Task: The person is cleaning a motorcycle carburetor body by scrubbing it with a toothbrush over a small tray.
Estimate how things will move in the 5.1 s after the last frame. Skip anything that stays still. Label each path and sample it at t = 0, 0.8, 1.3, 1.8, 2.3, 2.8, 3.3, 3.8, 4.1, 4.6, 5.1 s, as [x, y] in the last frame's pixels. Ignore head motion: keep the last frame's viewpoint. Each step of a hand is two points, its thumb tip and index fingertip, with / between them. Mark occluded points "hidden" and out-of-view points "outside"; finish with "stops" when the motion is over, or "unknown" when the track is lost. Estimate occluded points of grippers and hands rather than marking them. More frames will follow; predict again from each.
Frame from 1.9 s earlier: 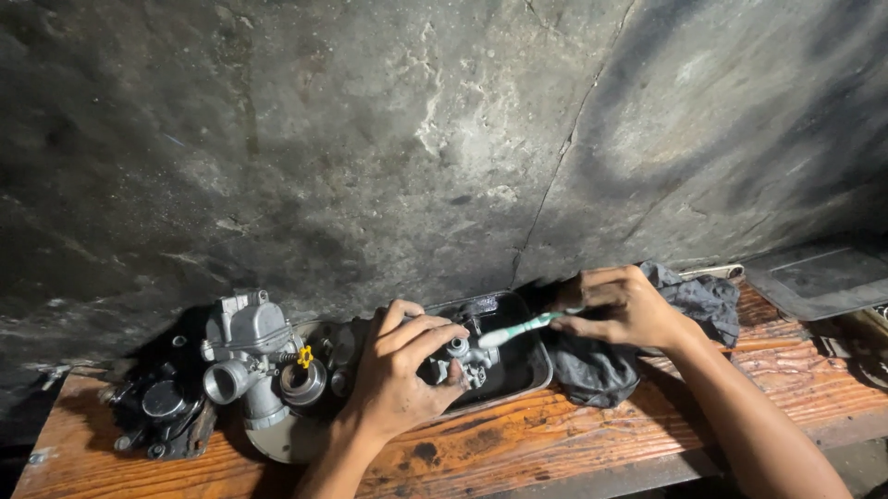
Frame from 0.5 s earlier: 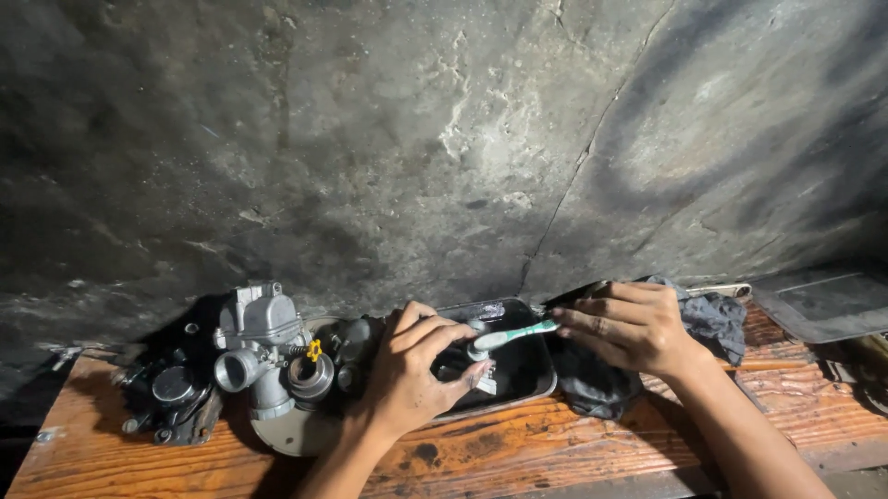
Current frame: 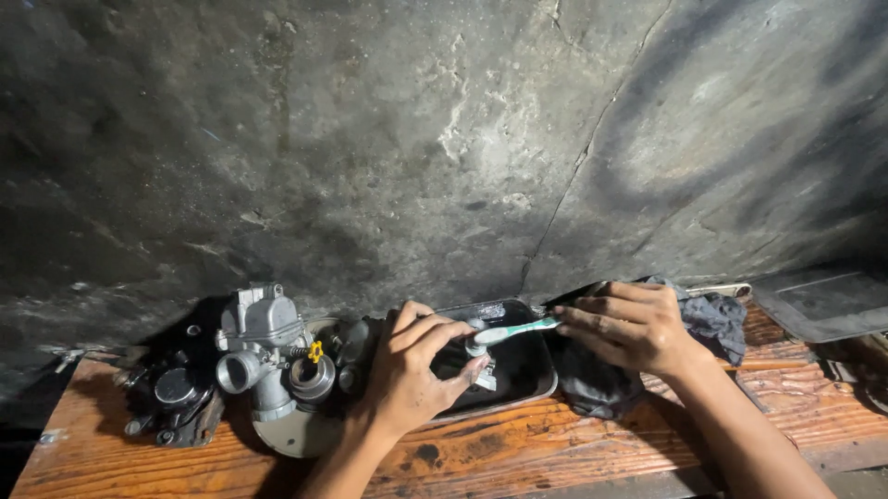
green and white toothbrush: [527, 327] [527, 331] [536, 315] [541, 328] [535, 334] [534, 321] [532, 304] [522, 321] [533, 324] [549, 331] [537, 329]
small silver carburetor body: [469, 359] [467, 359] [475, 358] [474, 355] [473, 356] [477, 355] [481, 356] [483, 360] [480, 361] [478, 363] [490, 364]
left hand: [488, 355]/[472, 331] [482, 352]/[475, 336] [475, 359]/[468, 317] [474, 352]/[475, 309] [473, 348]/[478, 323] [472, 350]/[477, 329] [469, 359]/[482, 339] [475, 362]/[488, 349] [473, 358]/[485, 344] [465, 345]/[484, 325] [489, 379]/[493, 338]
right hand: [560, 328]/[558, 316] [558, 338]/[556, 318] [571, 320]/[566, 305] [574, 332]/[567, 313] [564, 333]/[561, 323] [565, 324]/[562, 312] [566, 311]/[565, 298] [557, 327]/[555, 316] [569, 328]/[567, 319] [583, 332]/[577, 320] [569, 332]/[573, 326]

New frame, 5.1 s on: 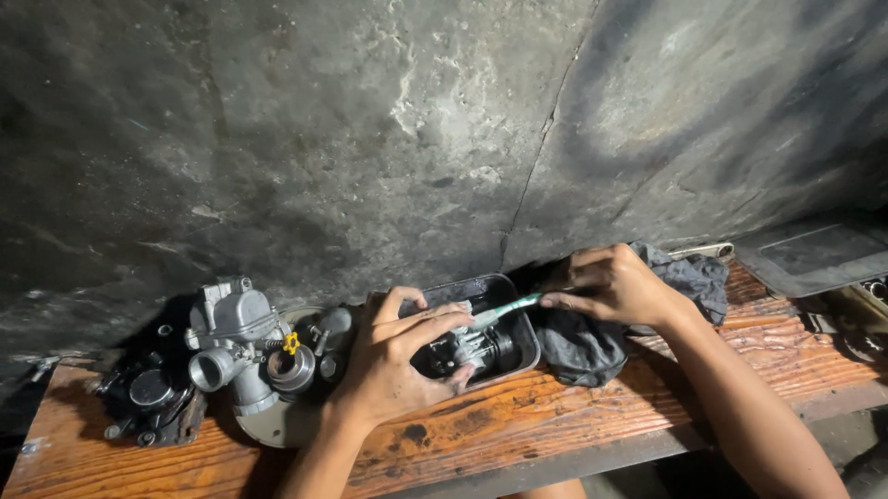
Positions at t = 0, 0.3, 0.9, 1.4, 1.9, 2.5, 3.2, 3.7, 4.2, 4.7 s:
green and white toothbrush: [518, 305] [517, 310] [532, 322] [516, 310] [513, 313] [526, 291] [520, 297] [512, 292] [517, 307] [514, 305]
small silver carburetor body: [469, 345] [464, 348] [457, 343] [464, 344] [464, 344] [458, 339] [460, 339] [458, 336] [452, 335] [452, 340]
left hand: [469, 361]/[470, 320] [468, 365]/[469, 323] [461, 360]/[463, 315] [460, 359]/[464, 313] [460, 360]/[463, 313] [483, 373]/[458, 313] [477, 342]/[456, 318] [456, 334]/[457, 310] [458, 337]/[444, 325] [457, 340]/[463, 320]
right hand: [549, 307]/[554, 300] [551, 311]/[542, 300] [563, 321]/[550, 308] [550, 311]/[541, 301] [546, 314]/[539, 304] [562, 294]/[568, 290] [551, 301]/[548, 292] [548, 296]/[545, 287] [547, 306]/[568, 300] [543, 304]/[561, 299]

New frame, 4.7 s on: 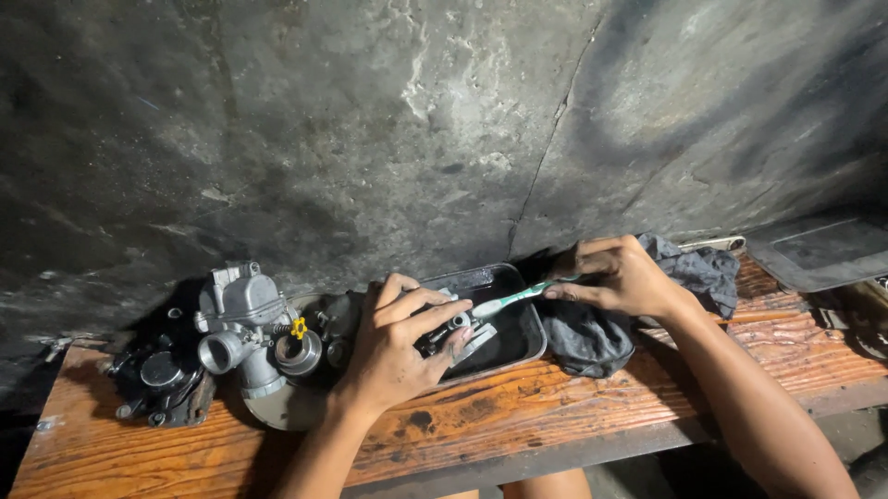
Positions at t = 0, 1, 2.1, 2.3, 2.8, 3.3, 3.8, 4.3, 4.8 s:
green and white toothbrush: [522, 295] [508, 313] [514, 315] [499, 316] [521, 312] [514, 287] [526, 308] stops
right hand: [551, 294]/[569, 290] [537, 306]/[535, 300] [547, 303]/[544, 300] [540, 314]/[537, 312] [551, 306]/[549, 305] [547, 291]/[545, 287] [552, 302]/[552, 299] [556, 293]/[556, 291] [552, 297]/[563, 299]

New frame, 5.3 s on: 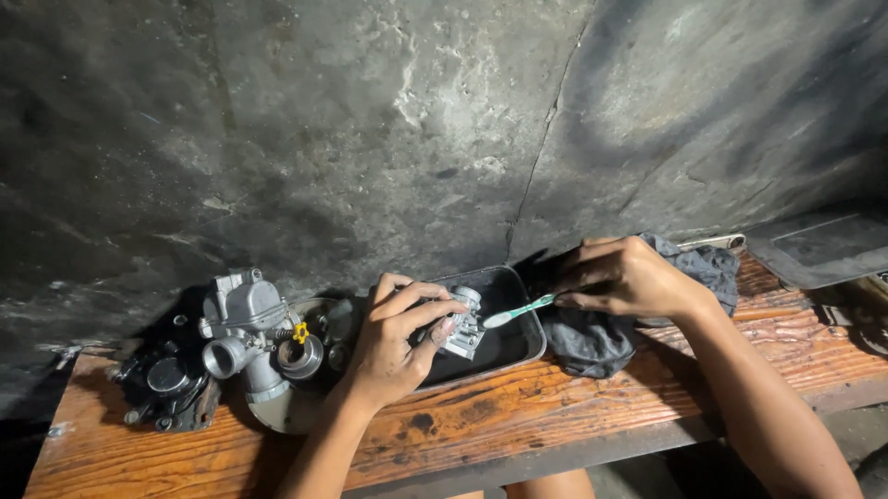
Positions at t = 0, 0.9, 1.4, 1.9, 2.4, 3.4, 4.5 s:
green and white toothbrush: [530, 306] [520, 300] [529, 291] [524, 300] [520, 304] [514, 313] [503, 306]
left hand: [452, 320]/[464, 312] [454, 319]/[467, 311] [464, 323]/[457, 306] [459, 317]/[444, 297] [465, 329]/[458, 301] [459, 329]/[471, 303] [449, 312]/[461, 292]
right hand: [557, 299]/[554, 296] [542, 294]/[557, 293] [558, 288]/[558, 282] [554, 292]/[550, 285] [546, 296]/[546, 288] [541, 299]/[536, 295] [535, 303]/[532, 296]

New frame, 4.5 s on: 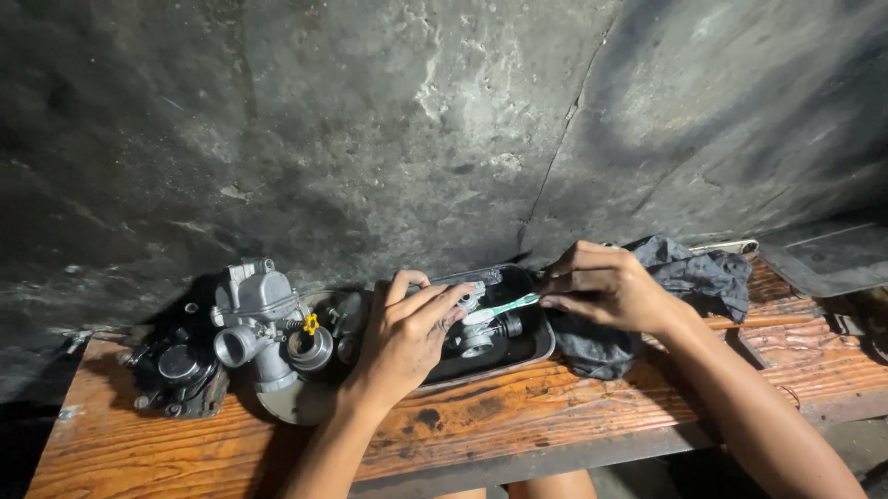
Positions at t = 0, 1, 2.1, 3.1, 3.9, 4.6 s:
green and white toothbrush: [512, 305] [516, 304] [523, 307] [528, 295] [520, 311] [510, 316]

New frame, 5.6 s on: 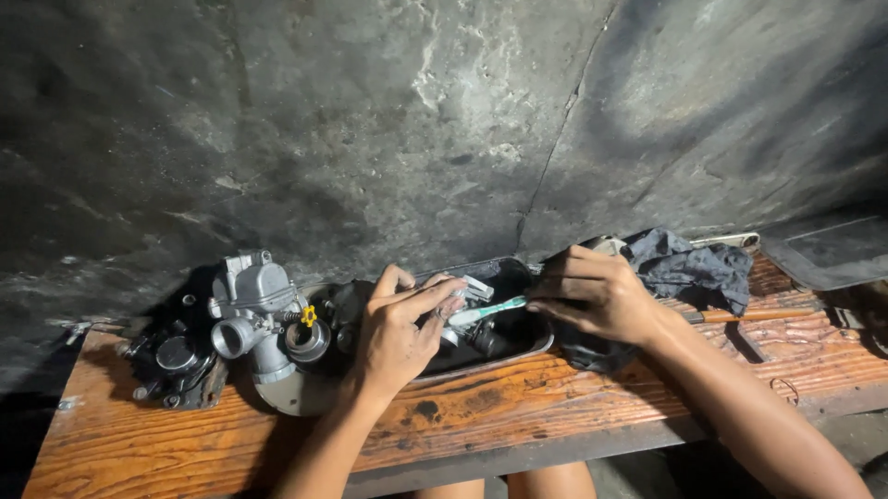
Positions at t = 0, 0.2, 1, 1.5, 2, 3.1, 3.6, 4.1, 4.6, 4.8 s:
green and white toothbrush: [499, 308] [501, 307] [503, 310] [515, 312] [514, 306] [509, 300] [518, 290] [533, 276] stops
left hand: [453, 299]/[463, 283] [451, 300]/[458, 283] [461, 304]/[466, 289] [465, 310]/[473, 295] [462, 306]/[470, 294] [463, 301]/[468, 287] [461, 301]/[465, 290] [489, 327]/[469, 284] [489, 346]/[466, 303] [497, 342]/[468, 312]
right hand: [530, 304]/[533, 301] [536, 302]/[533, 297] [537, 307]/[534, 301] [548, 306]/[542, 301] [547, 298]/[548, 298] [543, 291]/[544, 289] [557, 285]/[553, 280] [569, 274]/[570, 270] stops

